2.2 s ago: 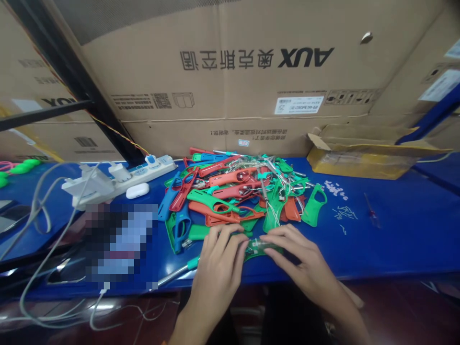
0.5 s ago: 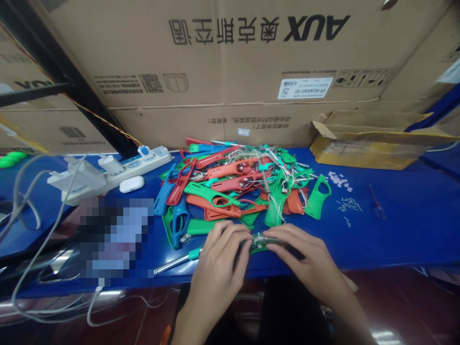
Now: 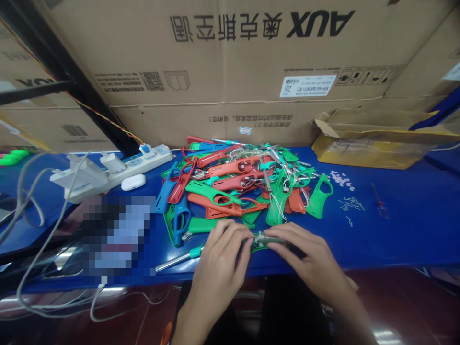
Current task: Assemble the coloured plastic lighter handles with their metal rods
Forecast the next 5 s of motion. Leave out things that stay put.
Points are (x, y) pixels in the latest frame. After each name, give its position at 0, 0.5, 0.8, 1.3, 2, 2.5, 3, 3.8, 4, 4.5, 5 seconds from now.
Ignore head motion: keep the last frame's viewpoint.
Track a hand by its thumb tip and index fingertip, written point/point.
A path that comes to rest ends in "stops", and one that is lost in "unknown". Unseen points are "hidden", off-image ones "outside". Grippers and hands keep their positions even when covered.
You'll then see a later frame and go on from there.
green lighter body with metal rod: (257, 241) (257, 241) (257, 242) (257, 242) (258, 242) (255, 244) (257, 243) (239, 247) stops
left hand: (250, 243)/(257, 242) (250, 244)/(256, 242) (250, 245)/(257, 243) (251, 246)/(258, 246) (252, 247)/(259, 247) (248, 245)/(257, 248) (251, 246)/(256, 247) (215, 251)/(220, 240) (216, 250)/(222, 243) (217, 246)/(225, 238) (216, 247)/(225, 243)
right hand: (270, 244)/(262, 238) (271, 244)/(260, 237) (271, 245)/(259, 235) (273, 247)/(262, 240) (272, 250)/(263, 245) (270, 253)/(258, 244) (271, 252)/(261, 243) (268, 246)/(260, 229) (266, 245)/(258, 232) (269, 241)/(261, 237) (269, 237)/(261, 232)

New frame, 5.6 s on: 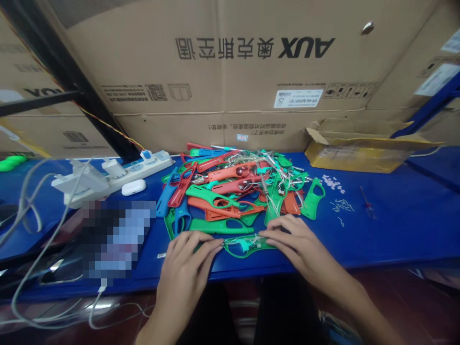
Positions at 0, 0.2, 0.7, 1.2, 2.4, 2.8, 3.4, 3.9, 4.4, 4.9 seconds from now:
right hand: (269, 241)/(257, 239) (271, 239)/(258, 238) (274, 238)/(259, 238) (278, 240)/(257, 239) (278, 235)/(258, 236) (278, 237)/(259, 236) (281, 237)/(259, 235) (282, 237)/(258, 235) (278, 238)/(258, 238) (272, 243)/(258, 244)

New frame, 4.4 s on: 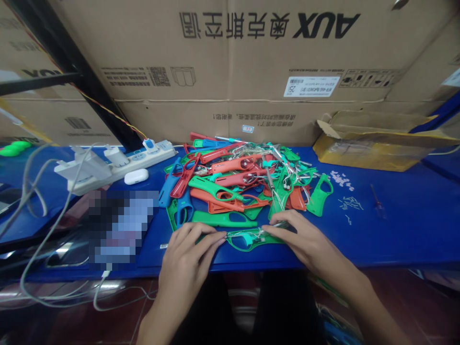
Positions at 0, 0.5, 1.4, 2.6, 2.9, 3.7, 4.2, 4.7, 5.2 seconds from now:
green lighter body with metal rod: (243, 237) (243, 239) (242, 237) (242, 235) (242, 236) (240, 236) (241, 235) (241, 235) (232, 239)
green plastic handle cover half: (279, 200) (279, 200) (279, 200) (279, 200) (280, 203) (345, 154) (306, 136) (271, 211) (247, 235)
left hand: (220, 241)/(227, 236) (219, 241)/(227, 235) (220, 241)/(226, 236) (219, 241)/(223, 237) (220, 240)/(223, 236) (218, 240)/(222, 237) (218, 239)/(223, 235) (221, 239)/(224, 234) (223, 242)/(224, 226)
right hand: (283, 233)/(262, 232) (276, 238)/(261, 238) (284, 265)/(276, 233) (292, 229)/(285, 210) (284, 185)/(291, 198) (309, 144)/(331, 140) (300, 141)/(302, 141) (276, 212)/(271, 202) (242, 249)/(236, 231)

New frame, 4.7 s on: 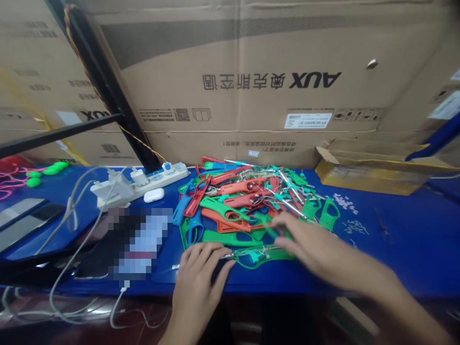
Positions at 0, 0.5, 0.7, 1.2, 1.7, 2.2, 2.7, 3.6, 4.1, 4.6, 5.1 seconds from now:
green lighter body with metal rod: (249, 256) (240, 259) (240, 261) (246, 264) (249, 266) (255, 263) (256, 263) (263, 268) (259, 264) stops
green plastic handle cover half: (277, 233) (253, 257) (253, 258) (260, 263) (263, 264) (291, 233) (274, 252) (277, 253) (281, 257) (281, 254) (285, 249)
left hand: (230, 259)/(233, 254) (231, 261)/(232, 246) (229, 261)/(235, 249) (230, 260)/(236, 253) (230, 262)/(236, 254) (246, 263)/(249, 253) (248, 256)/(252, 258) (259, 257)/(257, 256) (252, 273)/(261, 260) (252, 271)/(257, 259) (252, 268)/(261, 254)
right hand: (280, 234)/(276, 224) (250, 269)/(244, 251) (251, 274)/(244, 254) (268, 276)/(259, 256) (273, 275)/(264, 259) (300, 243)/(290, 231) (286, 261)/(278, 247) (285, 261)/(277, 250) (294, 265)/(283, 255) (292, 263)/(282, 252) (296, 258)/(286, 243)

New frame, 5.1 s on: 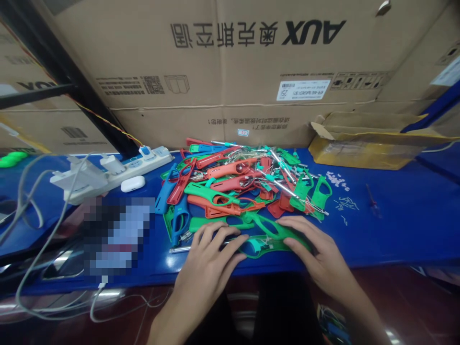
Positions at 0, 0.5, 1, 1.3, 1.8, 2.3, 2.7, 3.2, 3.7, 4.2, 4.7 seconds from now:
green plastic handle cover half: (275, 231) (273, 230) (291, 263) (280, 272) (278, 272) (277, 273) (274, 261) (270, 255) (262, 245) (271, 245) (267, 229)
left hand: (241, 253)/(250, 238) (243, 253)/(249, 240) (242, 253)/(249, 240) (242, 254)/(248, 241) (240, 253)/(246, 243) (241, 251)/(246, 241) (242, 252)/(246, 241) (242, 250)/(244, 240) (233, 248)/(243, 240) (238, 247)/(242, 238) (239, 248)/(238, 221)
right hand: (286, 239)/(276, 225) (284, 237)/(274, 221) (283, 246)/(269, 233) (267, 257)/(258, 241) (267, 254)/(258, 242) (267, 254)/(258, 243) (270, 249)/(249, 242) (259, 250)/(247, 237) (260, 246)/(246, 237) (261, 245)/(256, 227) (266, 239)/(263, 219)

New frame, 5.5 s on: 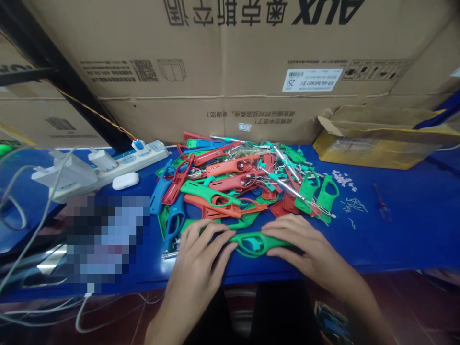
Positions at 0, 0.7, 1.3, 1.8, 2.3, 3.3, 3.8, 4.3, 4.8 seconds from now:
green lighter body with metal rod: (247, 246) (246, 245) (246, 245) (246, 244) (247, 244) (259, 216) (254, 242) (288, 308) (253, 315)
green plastic handle cover half: (264, 243) (261, 243) (260, 243) (259, 241) (261, 243) (274, 242) (256, 267) (276, 328) outside
left hand: (231, 245)/(238, 235) (228, 245)/(235, 237) (227, 246)/(234, 237) (230, 243)/(236, 238) (229, 241)/(235, 240) (217, 250)/(221, 222) (262, 277)/(280, 279) (293, 336)/(302, 317) (249, 328)/(255, 266)
right hand: (269, 252)/(261, 236) (268, 253)/(259, 236) (267, 253)/(258, 235) (268, 250)/(259, 238) (272, 250)/(259, 235) (257, 253)/(266, 276) (264, 294)/(242, 270) (306, 282)/(284, 264) (239, 314)/(215, 295)

